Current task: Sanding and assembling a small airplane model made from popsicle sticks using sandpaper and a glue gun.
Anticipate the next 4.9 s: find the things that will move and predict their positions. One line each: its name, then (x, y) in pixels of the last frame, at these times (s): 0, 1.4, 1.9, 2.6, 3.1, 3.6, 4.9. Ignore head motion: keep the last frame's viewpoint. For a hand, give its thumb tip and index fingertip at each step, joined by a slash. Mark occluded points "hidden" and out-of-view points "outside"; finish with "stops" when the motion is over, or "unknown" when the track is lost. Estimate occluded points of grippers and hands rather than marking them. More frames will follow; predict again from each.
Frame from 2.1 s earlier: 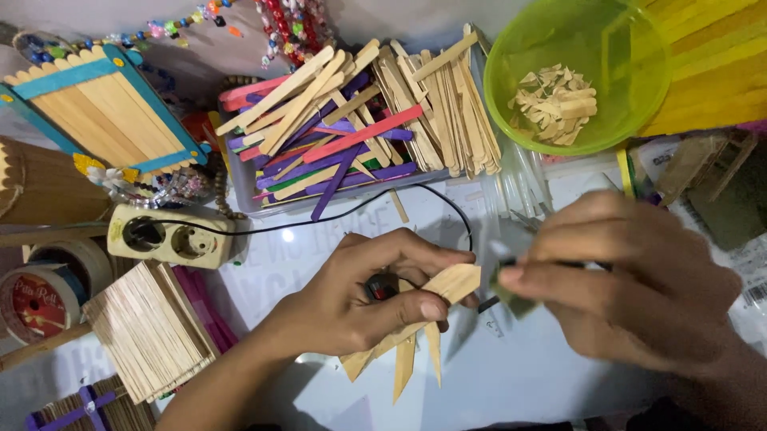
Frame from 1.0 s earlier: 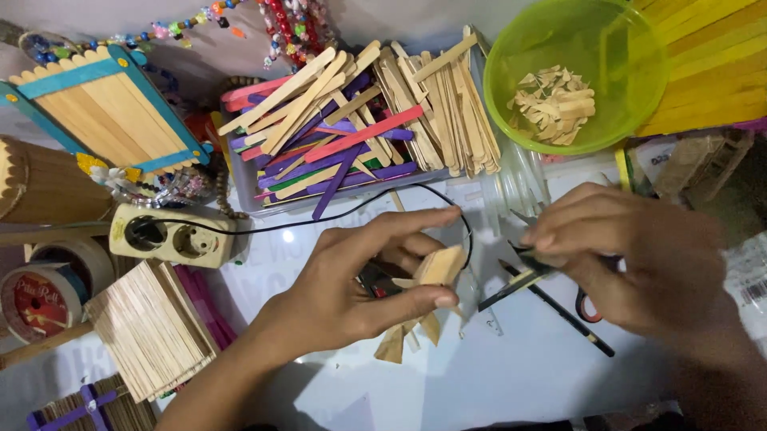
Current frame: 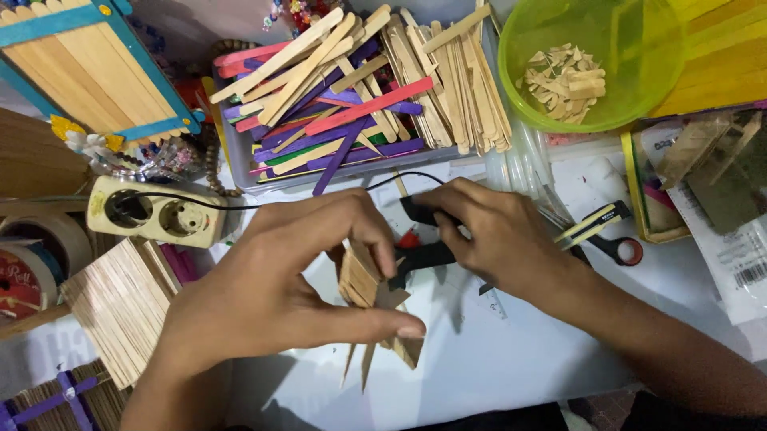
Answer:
popsicle-stick airplane model: (374, 299) (598, 202) (546, 238) (533, 275) (515, 274) (513, 289) (547, 308)
black sandpaper piece with green backing: (425, 210) (438, 199) (443, 197) (431, 214) (427, 220) (424, 212) (394, 213)
black glue gun with red trigger: (411, 259) (411, 259) (411, 259) (411, 259) hidden hidden (287, 258)
left hand: (412, 336)/(389, 275) (444, 235)/(437, 218) (468, 279)/(444, 218) (441, 288)/(428, 234) (444, 295)/(424, 231) (414, 272)/(435, 229) (326, 282)/(338, 244)
right hand: (434, 216)/(420, 201) (550, 239)/(528, 207) (484, 237)/(487, 209) (490, 234)/(483, 227) (484, 255)/(462, 232) (485, 311)/(463, 243) (537, 365)/(490, 269)

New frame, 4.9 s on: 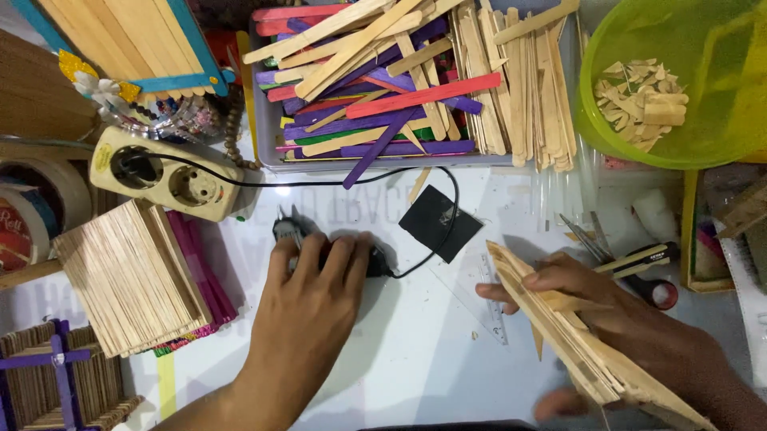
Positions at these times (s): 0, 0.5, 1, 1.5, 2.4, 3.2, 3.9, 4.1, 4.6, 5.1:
popsicle-stick airplane model: (575, 341) (618, 338) (590, 239) (617, 250) (625, 228) (576, 287) (529, 291) (518, 280) (534, 287) (518, 270)
black sandpaper piece with green backing: (440, 224) (440, 224) (440, 224) (440, 224) (457, 239) (458, 255) (457, 255) (459, 252) (454, 247) (464, 255)
left hand: (339, 273)/(358, 234) (491, 311)/(513, 268) (455, 249)/(444, 252) (489, 278)/(473, 280) (465, 278)/(486, 249) (466, 304)/(475, 289) (465, 313)/(478, 288) (455, 316)/(478, 283) (458, 322)/(462, 256) (458, 329)/(471, 255)

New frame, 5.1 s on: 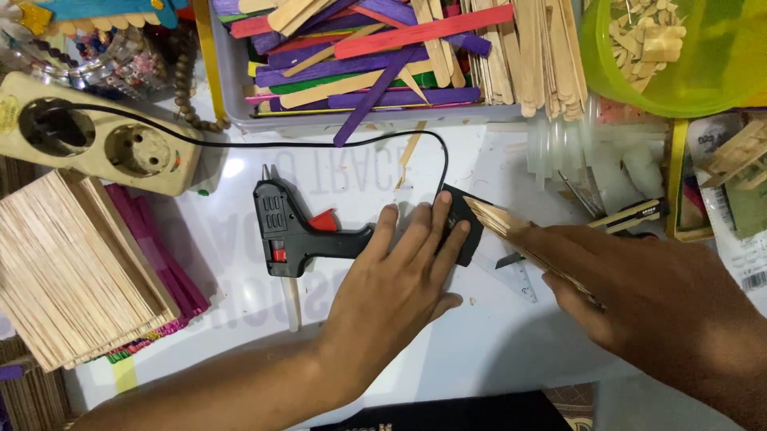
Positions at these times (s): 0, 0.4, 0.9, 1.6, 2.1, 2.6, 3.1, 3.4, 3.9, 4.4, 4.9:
popsicle-stick airplane model: (515, 233) (492, 225) (511, 254) (541, 281) (554, 309) (593, 356) (697, 281) (744, 258) (759, 225) (700, 220) (688, 190)
black sandpaper piece with green backing: (461, 221) (462, 221) (462, 222) (469, 238) (464, 245) (502, 264) (502, 264) (502, 264) (486, 248) (585, 307) (584, 400)
left hand: (456, 299)/(468, 220) (451, 301)/(460, 228) (451, 296)/(464, 222) (470, 278)/(454, 239) (453, 263)/(448, 248) (500, 320)/(509, 268) (562, 368)/(547, 311) (532, 328)/(553, 306) (479, 239)/(476, 225) (583, 300)/(601, 237) (561, 248)/(555, 166)
right hand: (563, 286)/(509, 221) (560, 296)/(494, 221) (538, 299)/(488, 211) (557, 324)/(516, 239) (585, 353)/(547, 259) unknown

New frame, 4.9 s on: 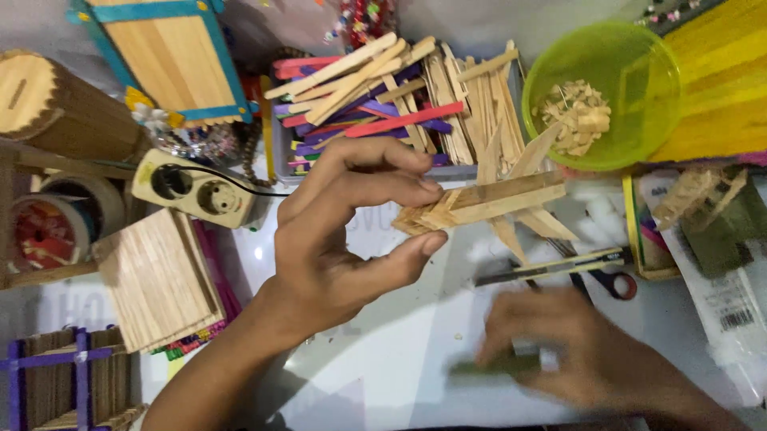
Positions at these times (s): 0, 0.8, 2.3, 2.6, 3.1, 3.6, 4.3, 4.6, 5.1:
popsicle-stick airplane model: (491, 201) (474, 285) (482, 268) (487, 261) (505, 266) (499, 273) (499, 262) (486, 253) (481, 275)
black sandpaper piece with green backing: (497, 364) (567, 277) (551, 257) (535, 253) (604, 182) (595, 192) (554, 190) (568, 234) (551, 246)
left hand: (439, 235)/(423, 190) (505, 268)/(510, 234) (509, 263)/(521, 246) (502, 263)/(518, 243) (502, 268)/(529, 244) (500, 273)/(529, 249) (496, 272)/(516, 251) (484, 263)/(502, 225) (493, 264)/(515, 213)
right hand: (495, 363)/(494, 366) (554, 282)/(546, 250) (536, 280)/(525, 255) (522, 276)/(519, 258) (591, 190)/(592, 176) (569, 172)/(577, 171) (512, 233)/(537, 204) (552, 244)/(558, 226) (525, 256)/(517, 240)

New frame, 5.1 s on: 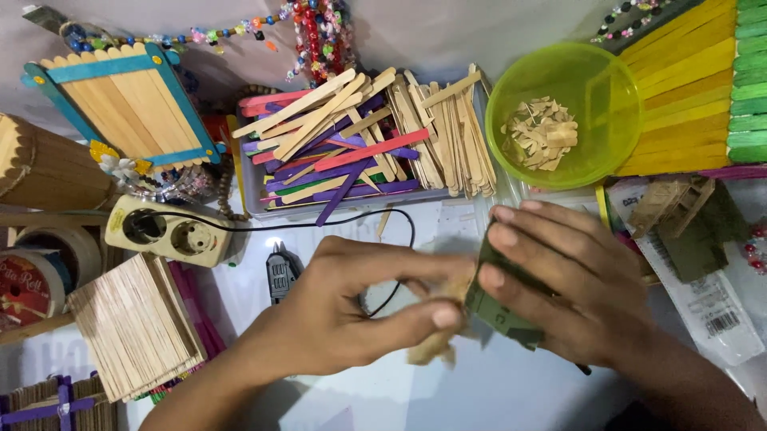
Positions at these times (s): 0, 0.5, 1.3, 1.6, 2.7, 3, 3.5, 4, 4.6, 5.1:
popsicle-stick airplane model: (441, 321) (427, 334) (437, 335) (413, 341) (425, 320) (418, 325) (410, 308) (409, 330) (421, 342) (423, 320)
black sandpaper piece with green backing: (503, 293) (502, 300) (531, 210) (512, 276) (556, 220) (522, 305) (525, 244) (541, 208) (495, 243) (531, 205)
left hand: (452, 309)/(471, 255) (438, 289)/(461, 258) (455, 341)/(480, 284) (452, 339)/(478, 286) (448, 331)/(473, 279) (443, 325)/(470, 280) (436, 314)/(462, 271) (428, 303)/(456, 226) (448, 338)/(450, 247) (453, 330)/(466, 249)
right hand: (492, 290)/(481, 276) (489, 309)/(487, 278) (516, 205)/(526, 193) (482, 270)/(483, 266) (558, 248)/(547, 199) (490, 330)/(494, 312) (502, 270)/(510, 251) (548, 214)/(541, 183) (465, 317)/(457, 268) (512, 244)/(502, 207)

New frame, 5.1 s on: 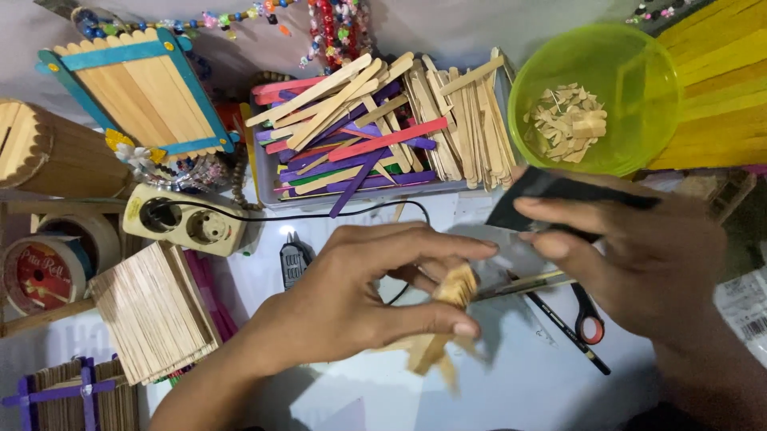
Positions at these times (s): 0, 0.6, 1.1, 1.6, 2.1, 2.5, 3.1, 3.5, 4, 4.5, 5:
popsicle-stick airplane model: (440, 321) (435, 339) (412, 361) (424, 339) (462, 274) (447, 301) (463, 292) (482, 275) (518, 255) (526, 256) (500, 269)
black sandpaper piece with green backing: (557, 201) (511, 246) (504, 275) (725, 77) (586, 212) (521, 255) (533, 248) (561, 255) (575, 238) (569, 239) (576, 248)
left hand: (471, 332)/(487, 248) (471, 336)/(492, 210) (459, 346)/(485, 222) (444, 329)/(475, 228) (422, 259)/(424, 215) (432, 258)/(419, 219) (403, 264)/(369, 220) (414, 266)/(376, 217) (410, 254)/(416, 233) (370, 270)/(486, 274) (450, 310)/(480, 242)
right hand: (535, 242)/(525, 202) (485, 297)/(476, 273) (472, 309)/(465, 303) (682, 118)/(712, 81) (548, 273)/(558, 191) (515, 303)/(477, 257) (594, 336)/(496, 277) (573, 301)/(531, 281) (579, 248)/(548, 233) (567, 251)/(530, 229) (516, 278)/(518, 258)

